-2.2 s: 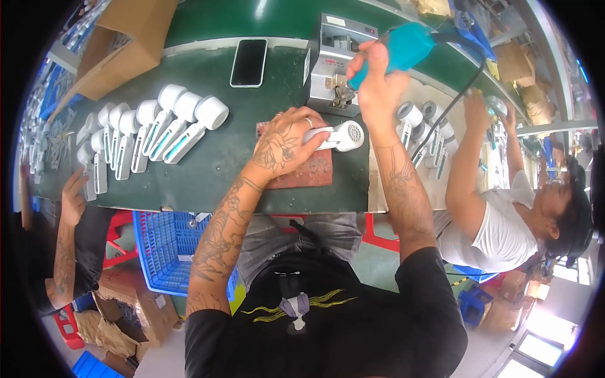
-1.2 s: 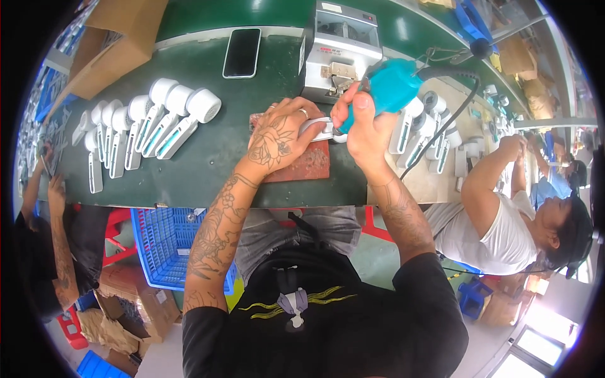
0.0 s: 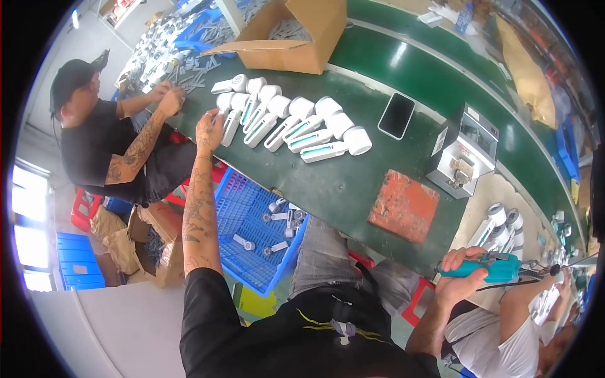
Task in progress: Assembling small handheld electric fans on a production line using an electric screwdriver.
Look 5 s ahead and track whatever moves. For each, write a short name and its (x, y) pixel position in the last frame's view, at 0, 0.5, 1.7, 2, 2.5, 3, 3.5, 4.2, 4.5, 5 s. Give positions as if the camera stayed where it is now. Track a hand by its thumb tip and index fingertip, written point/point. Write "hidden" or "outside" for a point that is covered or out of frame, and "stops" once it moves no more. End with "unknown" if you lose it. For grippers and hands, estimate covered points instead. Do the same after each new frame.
teal electric screwdriver: (487, 269) (483, 276) (479, 263) (480, 260) (480, 256) (477, 259) stops
white handheld fan: (220, 106) (198, 109) stops
white handheld fan: (289, 122) (289, 122) (289, 122) (289, 122) (289, 122) (289, 122) (289, 122) (272, 115) (261, 108) (242, 101)
white handheld fan: (267, 119) (267, 119) (267, 119) (267, 119) (267, 119) (273, 113) (255, 108) (232, 94) stops
white handheld fan: (261, 106) (261, 106) (261, 106) (261, 106) (261, 106) (263, 100) (249, 96) (222, 90) stops
white handheld fan: (230, 85) (229, 91) (207, 101) (208, 102) (198, 103) (198, 103) hidden hidden hidden hidden
left hand: (220, 115)/(217, 110) (216, 92)/(218, 79) (222, 116)/(211, 107) (215, 115)/(208, 113) (243, 128)/(227, 113) (271, 123)/(258, 105) (233, 107)/(211, 101) (275, 127)/(263, 119) (259, 117)/(238, 102) (340, 157)/(332, 120)
right hand: (487, 277)/(468, 250) (485, 280)/(468, 259) (481, 265)/(466, 246) (482, 260)/(466, 243) (480, 256)/(465, 240) (478, 261)/(463, 242) (478, 263)/(463, 243) (475, 261)/(460, 241) (476, 260)/(459, 240) (476, 265)/(459, 244)

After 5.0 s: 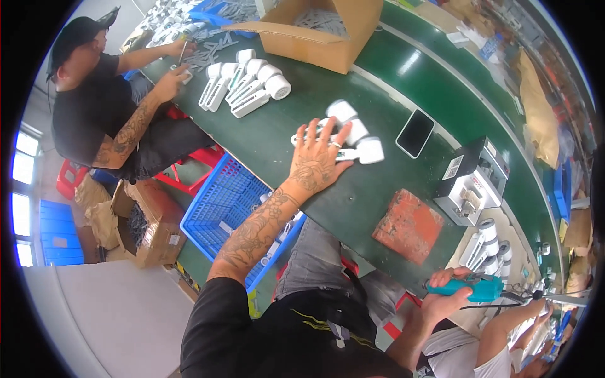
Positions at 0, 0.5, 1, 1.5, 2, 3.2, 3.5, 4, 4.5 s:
teal electric screwdriver: (470, 287) (470, 288) (466, 280) (465, 292) (466, 328) (509, 199) (505, 222) (496, 223) (514, 204)
white handheld fan: (209, 83) (209, 83) (201, 66) hidden hidden hidden hidden hidden hidden
white handheld fan: (356, 152) (296, 112) (288, 116) stops
white handheld fan: (347, 135) (283, 101) (268, 105) stops
white handheld fan: (334, 116) (271, 89) (258, 95) stops
white handheld fan: hidden hidden hidden (487, 235) (483, 235) (450, 237) stops
left hand: (353, 165)/(352, 124) (291, 118)/(273, 87) (210, 82)/(202, 75) (401, 183)/(413, 158) (475, 246)/(469, 232) (436, 242)/(443, 224) (437, 239)/(443, 222) stops
right hand: (471, 294)/(457, 270) (471, 291)/(458, 269) (467, 282)/(454, 264) (459, 295)/(457, 268) (458, 333)/(460, 309) (500, 192)/(489, 190) (500, 211)/(485, 206) (488, 213)/(474, 214) (506, 193)/(496, 188)

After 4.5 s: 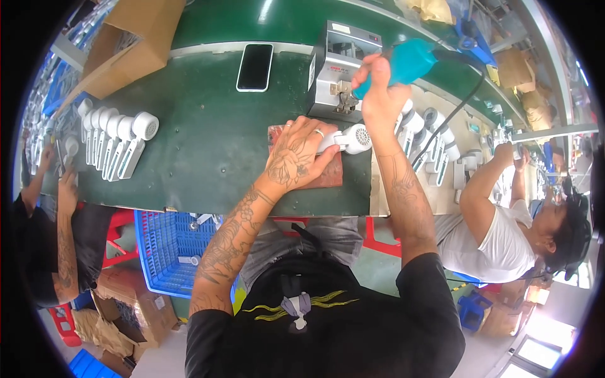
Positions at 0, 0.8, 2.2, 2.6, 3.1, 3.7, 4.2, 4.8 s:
teal electric screwdriver: (399, 65) (398, 106) (433, 194) (442, 221) (441, 170) (394, 66) (392, 96) (401, 85)
white handheld fan: (342, 141) (339, 141) (137, 121) stops
white handheld fan: (408, 136) (408, 136) (408, 136) (397, 110) (343, 142) stops
left hand: (336, 149)/(332, 133) (332, 147)/(329, 132) (226, 120)/(209, 108) (397, 126)/(392, 118) (326, 155)/(328, 140) (337, 155)/(337, 134) (338, 154)/(331, 132) (337, 150)/(328, 131)
right hand: (378, 58)/(366, 62) (378, 100)/(363, 104) (433, 207)/(400, 182) (435, 234)/(409, 205) (432, 177)/(403, 156) (376, 60)/(362, 67) (374, 88)/(360, 95) (374, 77)/(360, 82)

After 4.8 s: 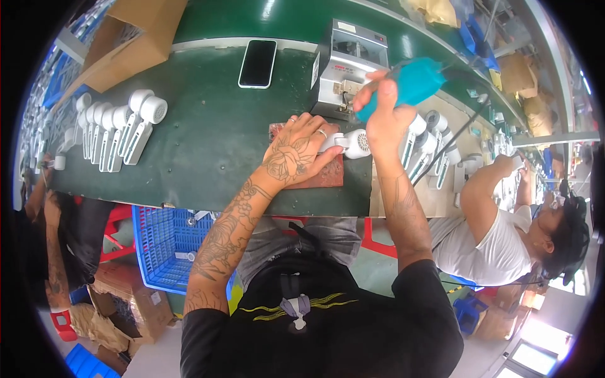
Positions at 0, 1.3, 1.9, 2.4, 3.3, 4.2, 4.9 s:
teal electric screwdriver: (406, 86) (400, 113) (433, 208) (437, 228) (446, 136) (401, 91) (400, 92)
white handheld fan: (342, 143) (340, 142) (165, 117) (160, 126) stops
white handheld fan: (412, 137) (412, 137) (412, 137) (402, 119) (354, 149) (343, 146) (344, 148)
left hand: (339, 150)/(330, 131) (333, 143)/(335, 127) (168, 137)/(158, 127) (398, 145)/(388, 124) (342, 160)/(341, 148) (334, 145)/(333, 135) (335, 144)/(331, 136)
right hand: (379, 77)/(364, 81) (377, 110)/(365, 115) (430, 224)/(402, 195) (426, 243)/(403, 209) (434, 131)/(409, 113) (378, 85)/(363, 88) (379, 85)/(363, 91)

